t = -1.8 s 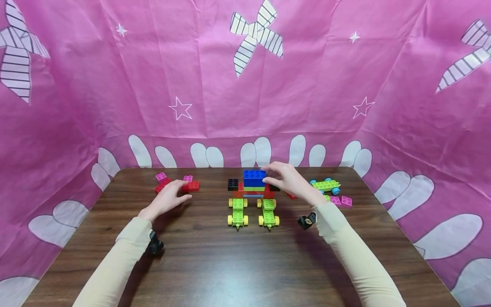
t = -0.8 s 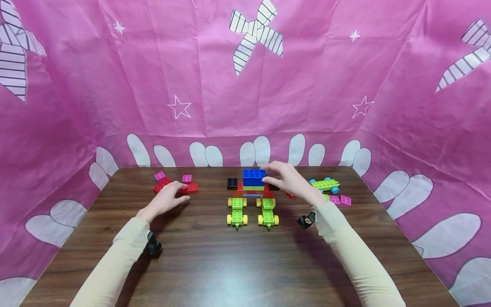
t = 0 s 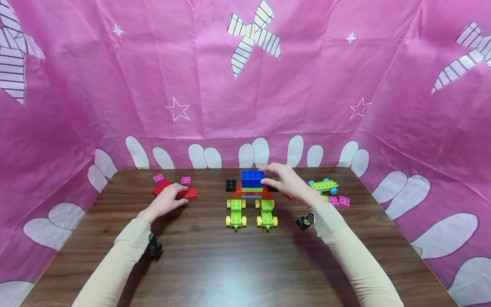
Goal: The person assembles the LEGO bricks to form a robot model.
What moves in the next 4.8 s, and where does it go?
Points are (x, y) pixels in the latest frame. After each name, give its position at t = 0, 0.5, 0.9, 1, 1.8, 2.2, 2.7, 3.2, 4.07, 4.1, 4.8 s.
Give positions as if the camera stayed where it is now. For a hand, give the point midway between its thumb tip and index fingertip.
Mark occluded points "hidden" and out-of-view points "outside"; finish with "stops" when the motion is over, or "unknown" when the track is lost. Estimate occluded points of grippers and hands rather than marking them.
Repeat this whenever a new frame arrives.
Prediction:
red 2x4 LEGO brick: (188, 194) (188, 195) (188, 195) (188, 195) (195, 183) (202, 176) (216, 170) (229, 169) (240, 170) stops
left hand: (190, 196) (189, 198) (189, 198) (189, 197) (196, 184) (203, 178) (219, 171) (232, 169) (244, 170) stops

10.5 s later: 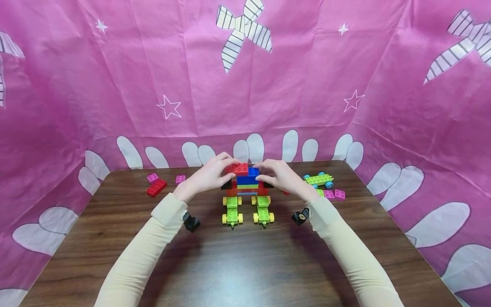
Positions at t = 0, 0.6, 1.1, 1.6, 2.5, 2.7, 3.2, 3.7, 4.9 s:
left hand: (243, 170) (245, 170) (246, 169) (244, 170) (233, 170) stops
right hand: (259, 174) (259, 174) (259, 174) (259, 174) (282, 173) (289, 178) (294, 192) (295, 197) (299, 198)

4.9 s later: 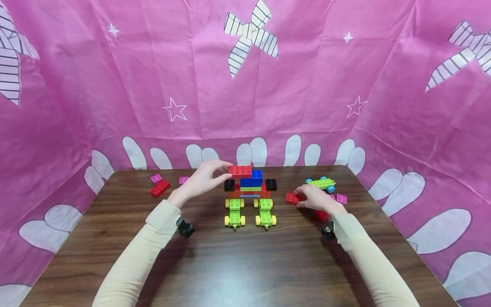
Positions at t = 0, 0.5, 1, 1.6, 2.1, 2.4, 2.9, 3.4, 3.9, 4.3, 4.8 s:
red 2x4 LEGO brick: (295, 199) (296, 199) (299, 197) (300, 188) (296, 181) (290, 178) (277, 174) (270, 173) (265, 172) stops
right hand: (301, 202) (301, 202) (304, 199) (306, 189) (301, 182) (294, 178) (282, 173) (274, 173) (269, 172) stops

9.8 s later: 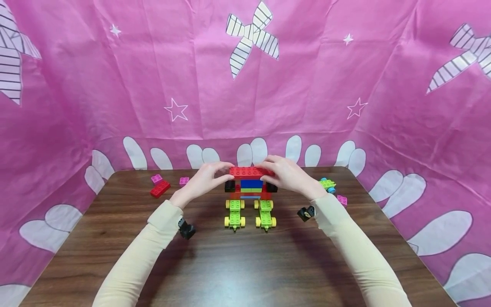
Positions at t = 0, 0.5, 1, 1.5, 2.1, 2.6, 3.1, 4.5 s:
left hand: (238, 173) (239, 173) (239, 174) (238, 173) (221, 173) (195, 172) (174, 177) (161, 191)
right hand: (262, 175) (267, 174) (266, 174) (266, 174) (269, 173) (271, 174) stops

